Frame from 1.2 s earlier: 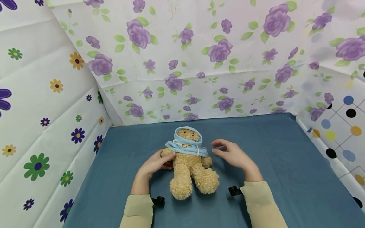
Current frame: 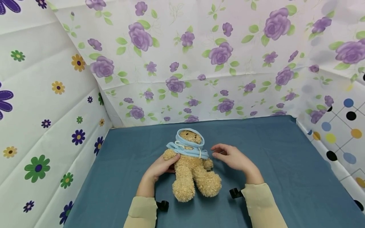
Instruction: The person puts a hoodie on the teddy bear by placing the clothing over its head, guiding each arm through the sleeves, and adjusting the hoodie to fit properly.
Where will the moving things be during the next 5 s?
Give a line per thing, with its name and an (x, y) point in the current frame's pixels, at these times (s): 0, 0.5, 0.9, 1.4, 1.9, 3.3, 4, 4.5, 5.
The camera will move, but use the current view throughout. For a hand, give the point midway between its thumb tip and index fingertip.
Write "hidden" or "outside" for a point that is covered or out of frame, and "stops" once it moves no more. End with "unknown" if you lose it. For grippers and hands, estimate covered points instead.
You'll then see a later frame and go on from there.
tan teddy bear: (190, 162) (189, 162) (189, 162) (190, 162) (187, 162) (188, 163) (208, 161) (205, 160) (203, 163)
light blue toy hoodie: (189, 148) (189, 148) (189, 148) (189, 148) (187, 148) (188, 136) (201, 138) stops
left hand: (178, 156) (178, 155) (177, 154) (177, 154) (175, 154) (180, 144) (192, 152) (197, 150) (197, 155)
right hand: (209, 151) (209, 151) (209, 152) (209, 151) (209, 151) (211, 150) (209, 145) (205, 148) (203, 155)

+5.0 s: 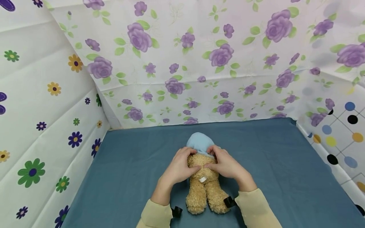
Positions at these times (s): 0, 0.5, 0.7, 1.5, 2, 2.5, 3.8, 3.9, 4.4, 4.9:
left hand: (197, 157) (194, 162) (192, 164) (193, 161) (195, 160) (193, 168) (186, 164) (184, 162) (181, 156) (184, 161)
right hand: (203, 158) (200, 159) (201, 160) (208, 164) (208, 165) (205, 166) (207, 164) (207, 162) (205, 158) (205, 167)

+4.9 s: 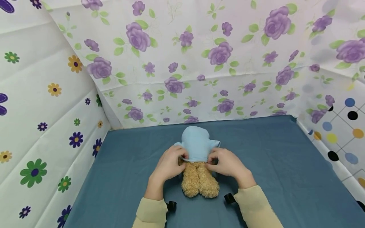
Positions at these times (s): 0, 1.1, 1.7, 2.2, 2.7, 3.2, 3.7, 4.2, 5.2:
left hand: (185, 160) (178, 157) (183, 159) (184, 162) (184, 162) (185, 163) (186, 155) (189, 133) (191, 135)
right hand: (205, 165) (204, 161) (205, 161) (201, 161) (202, 161) (203, 161) (201, 149) (194, 133) (196, 134)

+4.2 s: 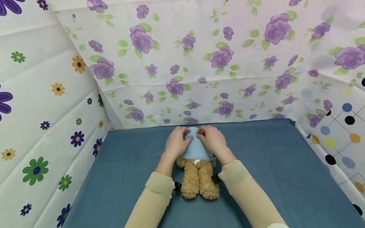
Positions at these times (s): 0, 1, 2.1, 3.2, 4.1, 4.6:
tan teddy bear: (197, 162) (198, 163) (198, 165) (197, 167) stops
light blue toy hoodie: (196, 146) (197, 148) (197, 151) (196, 152) (196, 155) (197, 155)
left hand: (190, 134) (191, 137) (191, 143) (189, 138) (190, 142) (189, 147)
right hand: (194, 135) (196, 135) (191, 141) (193, 139) (194, 144) (192, 144)

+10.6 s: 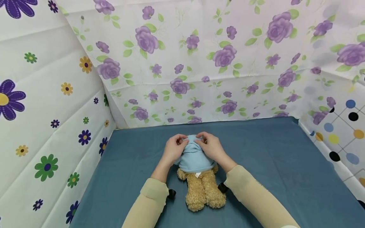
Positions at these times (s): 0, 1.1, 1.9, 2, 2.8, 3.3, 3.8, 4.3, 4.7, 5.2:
left hand: (186, 138) (186, 147) (186, 139) (186, 139) (182, 144) (183, 152) (185, 145) (185, 155) (175, 150) (182, 165)
right hand: (193, 139) (194, 144) (191, 141) (191, 142) (194, 150) (193, 150) (195, 143) (195, 149) (205, 143) (212, 142)

